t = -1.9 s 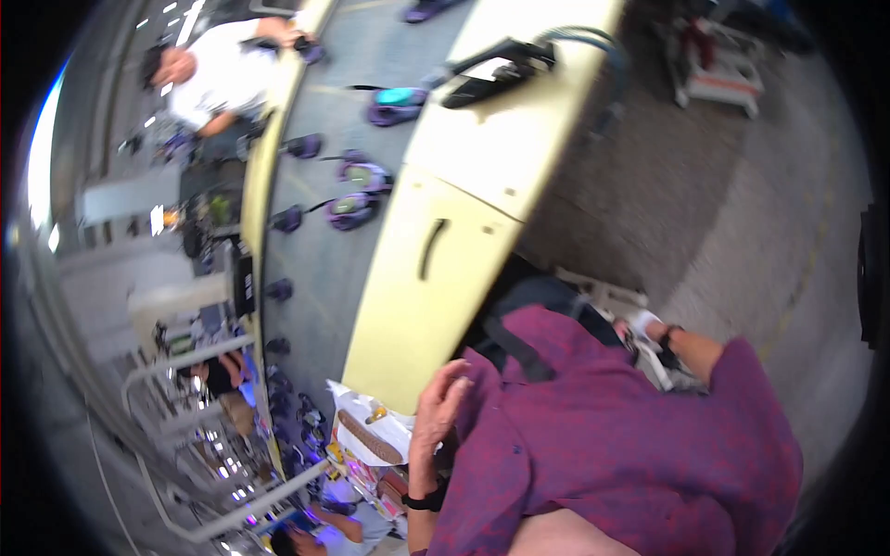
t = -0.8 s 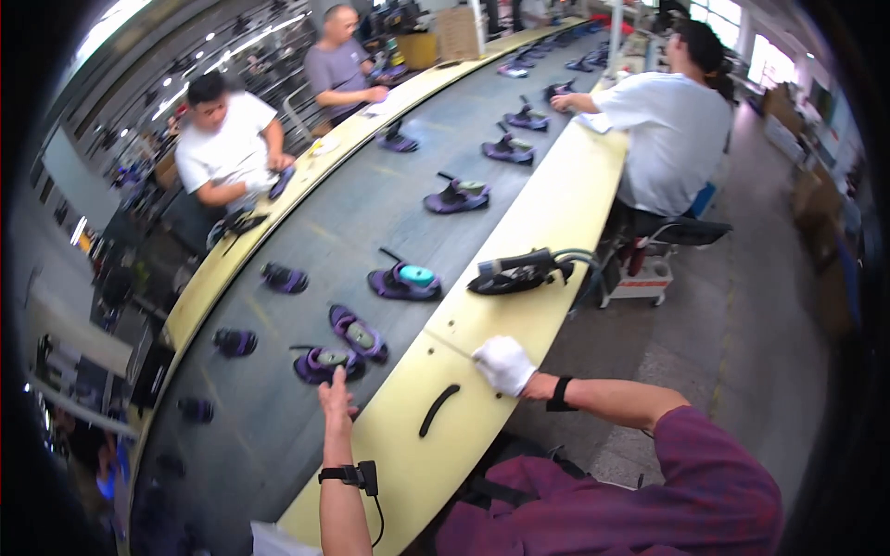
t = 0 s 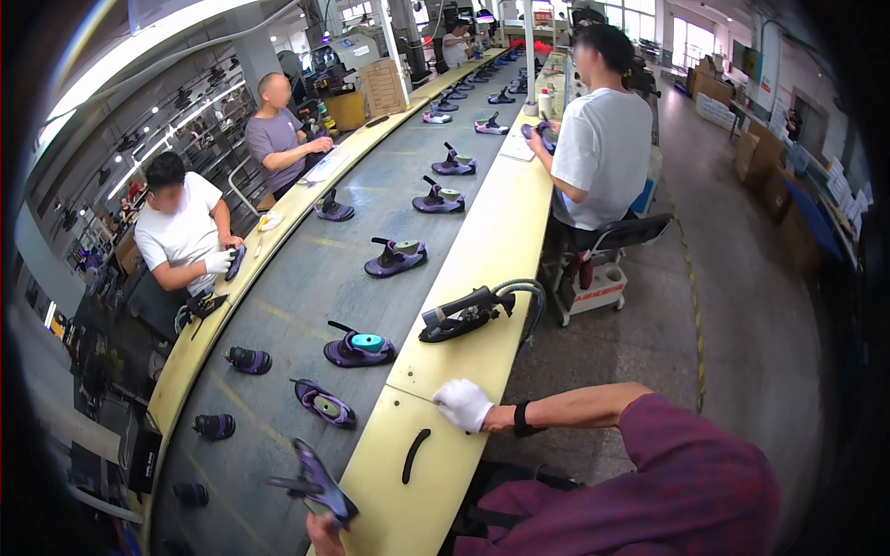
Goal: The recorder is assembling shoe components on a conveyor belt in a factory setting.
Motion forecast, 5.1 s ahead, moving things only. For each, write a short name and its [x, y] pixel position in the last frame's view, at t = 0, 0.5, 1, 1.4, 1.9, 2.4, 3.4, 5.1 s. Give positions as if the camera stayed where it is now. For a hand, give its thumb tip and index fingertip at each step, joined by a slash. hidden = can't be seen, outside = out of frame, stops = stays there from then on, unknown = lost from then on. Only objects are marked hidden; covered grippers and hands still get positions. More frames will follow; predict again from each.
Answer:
purple and black shoe with green last: [321, 486] [437, 504] [451, 495] [451, 492] [441, 494] [440, 494] [428, 485] [418, 505]
left hand: [326, 516]/[330, 504] [398, 526]/[395, 515] [399, 520]/[398, 514] [391, 513]/[389, 515] [439, 542]/[420, 534] [427, 548]/[420, 539] [413, 523]/[396, 519] [417, 524]/[379, 497]
right hand: [435, 414]/[431, 408] [420, 498]/[411, 496] [436, 512]/[405, 502] [425, 508]/[398, 510] [431, 505]/[401, 505] [428, 513]/[407, 508] [425, 501]/[415, 500] [454, 341]/[454, 323]

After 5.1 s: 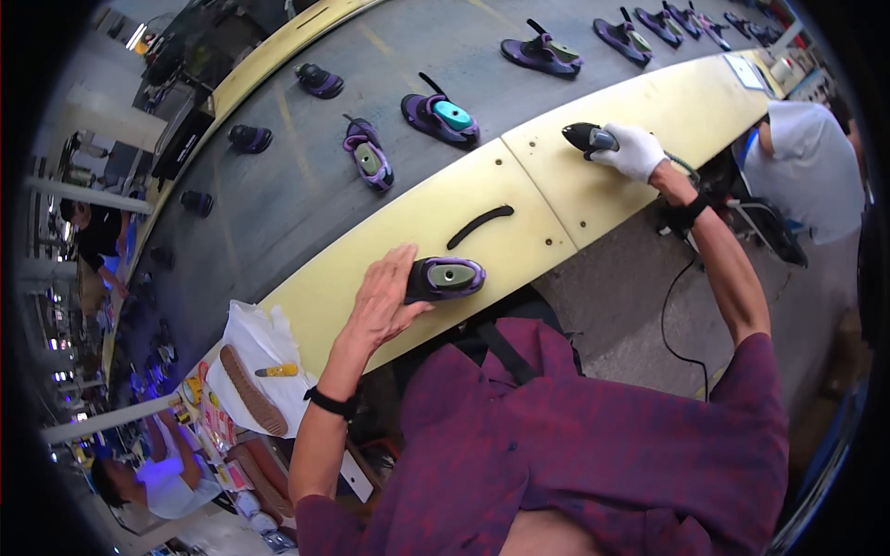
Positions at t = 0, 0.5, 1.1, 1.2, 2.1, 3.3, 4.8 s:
purple and black shoe with green last: [434, 279] [523, 255] [540, 247] [536, 245] [348, 253] [237, 226] [237, 226]
purple and black shoe with green last: [369, 154] [369, 154] [369, 154] [369, 154] [369, 154] [421, 227] [448, 269]
black steam iron with hose: [606, 145] [588, 280] [611, 262] [597, 263] [600, 159] [607, 139] [618, 143]
left hand: [422, 298]/[409, 245] [487, 282]/[499, 236] [499, 280]/[497, 215] [511, 280]/[509, 221] [417, 292]/[389, 250] [419, 262]/[404, 229] [464, 319]/[458, 296]
right hand: [597, 155]/[607, 141] [587, 278]/[597, 284] [606, 248]/[614, 260] [594, 246]/[610, 259] [573, 142]/[591, 136] [582, 119]/[587, 100] [481, 266]/[456, 253]

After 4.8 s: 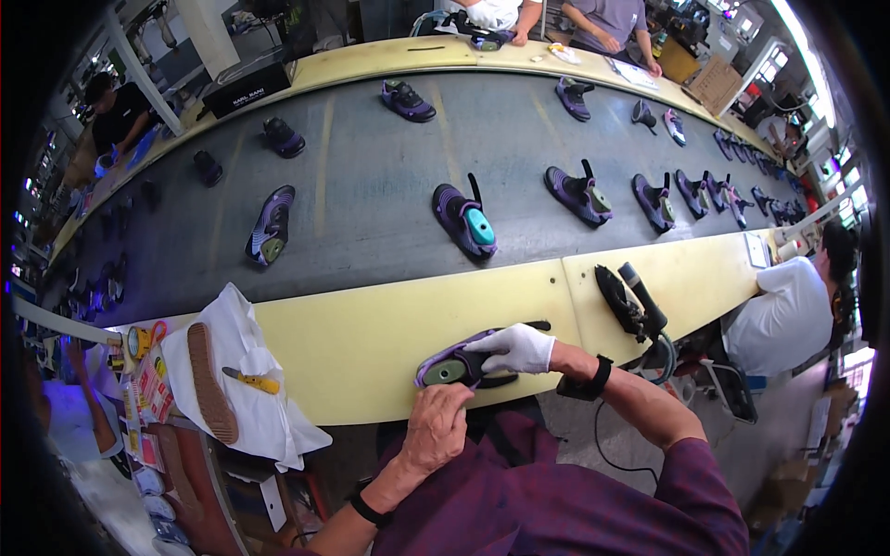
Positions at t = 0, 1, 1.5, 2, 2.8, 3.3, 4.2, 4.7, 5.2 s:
purple and black shoe with green last: [463, 364] [463, 359] [472, 352] [472, 356] [472, 363] [466, 340] [501, 354] [493, 350] [500, 347]
black steam iron with hose: [630, 302] [630, 302] [630, 302] [630, 302] [630, 302] [630, 302] [533, 351] [546, 342] [574, 334]
left hand: [462, 411]/[465, 391] [461, 368]/[456, 346] [461, 373]/[465, 355] [470, 376]/[467, 357] [464, 385]/[456, 347] [448, 334]/[436, 322] [492, 367]/[474, 344] [488, 369]/[468, 351] [499, 368]/[468, 343]
right hand: [486, 369]/[467, 349] [474, 369]/[475, 342] [493, 362]/[492, 354] [478, 347]/[478, 339] [462, 311]/[467, 308] [653, 272]/[666, 265] [516, 357]/[524, 345] [528, 352]/[540, 344] [556, 349]/[563, 336]

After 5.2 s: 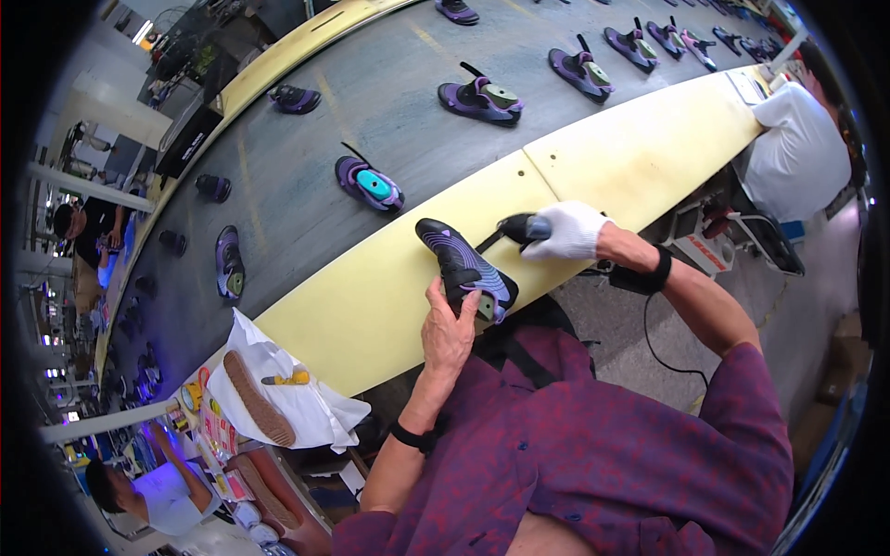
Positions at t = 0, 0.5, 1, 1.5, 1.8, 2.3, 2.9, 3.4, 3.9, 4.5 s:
purple and black shoe with green last: [467, 271] [503, 248] [566, 258] [565, 255] [576, 251] [568, 232] [452, 262] [320, 251] [265, 241] [265, 241]
purple and black shoe with teal last: [369, 183] [369, 183] [369, 183] [369, 183] [369, 183] [369, 183] [369, 183] [369, 183] [369, 183] [383, 196]
black steam iron with hose: [542, 231] [631, 275] [634, 294] [660, 268] [650, 278] [642, 227] [638, 161] [640, 161] [636, 160] [656, 142]
left hand: [477, 292]/[443, 278] [481, 269]/[510, 221] [538, 286]/[548, 232] [526, 272]/[527, 219] [543, 280]/[554, 230] [557, 244]/[554, 209] [491, 316]/[482, 282] [329, 254]/[302, 248] [344, 219]/[318, 217] [377, 225]/[375, 212]
right hand: [529, 253]/[537, 236] [619, 289]/[626, 278] [614, 303]/[627, 303] [635, 275]/[639, 277] [628, 282]/[632, 285] [614, 229]/[619, 231] [613, 143]/[630, 143] [627, 141]/[638, 137] [619, 144]/[635, 143] [631, 121]/[644, 121]

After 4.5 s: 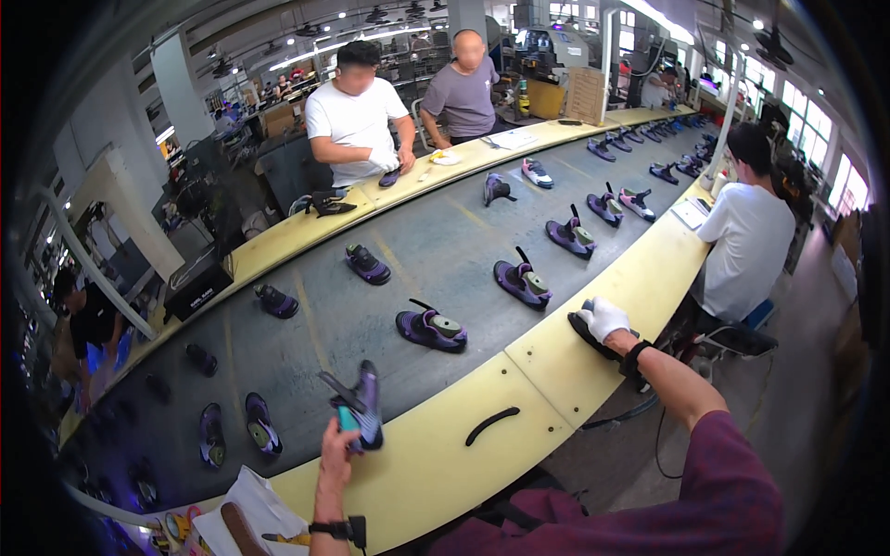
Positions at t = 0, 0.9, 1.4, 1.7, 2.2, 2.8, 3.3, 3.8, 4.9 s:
purple and black shoe with teal last: [362, 409] [476, 461] [485, 453] [489, 444] [496, 444] [494, 445] [500, 440] [506, 434] [514, 430]
black steam iron with hose: [599, 331] [616, 317] stops
left hand: [357, 431]/[355, 418] [461, 455]/[464, 449] [470, 451]/[476, 440] [467, 438]/[467, 434] [475, 441]/[475, 439] [497, 485]/[502, 462] [499, 459]/[500, 438] [505, 449]/[495, 425] [515, 446]/[508, 428]
right hand: [579, 312]/[592, 308] [497, 455]/[484, 441] [505, 450]/[490, 435] [505, 452]/[485, 439] [502, 450]/[487, 437] [511, 447]/[495, 433] [513, 453]/[506, 432] [513, 449]/[510, 431] [514, 425]/[515, 417]

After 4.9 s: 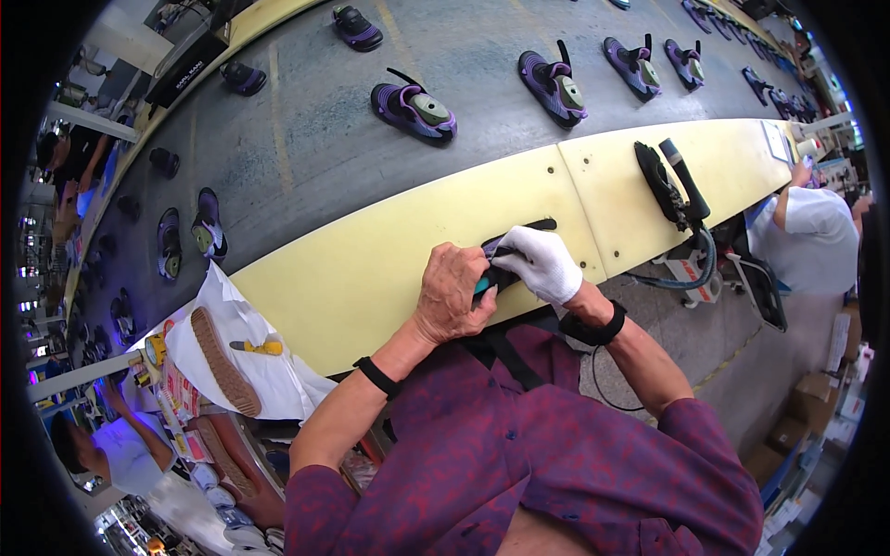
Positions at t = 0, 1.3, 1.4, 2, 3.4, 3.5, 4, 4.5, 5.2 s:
purple and black shoe with teal last: [494, 268] [496, 274] [496, 276] [486, 283] [572, 269] [575, 271] [579, 267] [575, 260] [523, 292]
black steam iron with hose: [670, 185] [670, 185] [670, 185] [670, 185] [631, 281] [643, 286] [631, 281] [640, 280] [607, 270]
left hand: [489, 288]/[487, 264] [493, 303]/[471, 278] [493, 308]/[468, 283] [462, 304]/[462, 252] [550, 284]/[559, 242] [546, 285]/[554, 242] [563, 285]/[579, 239] [563, 283]/[566, 233] [538, 300]/[517, 253]
right hand: [498, 260]/[502, 250] [508, 288]/[516, 280] [505, 300]/[514, 289] [661, 143]/[678, 130] [636, 282]/[643, 282] [650, 283]/[650, 283] [642, 271]/[644, 282] [642, 278]/[643, 279] [611, 284]/[623, 280]

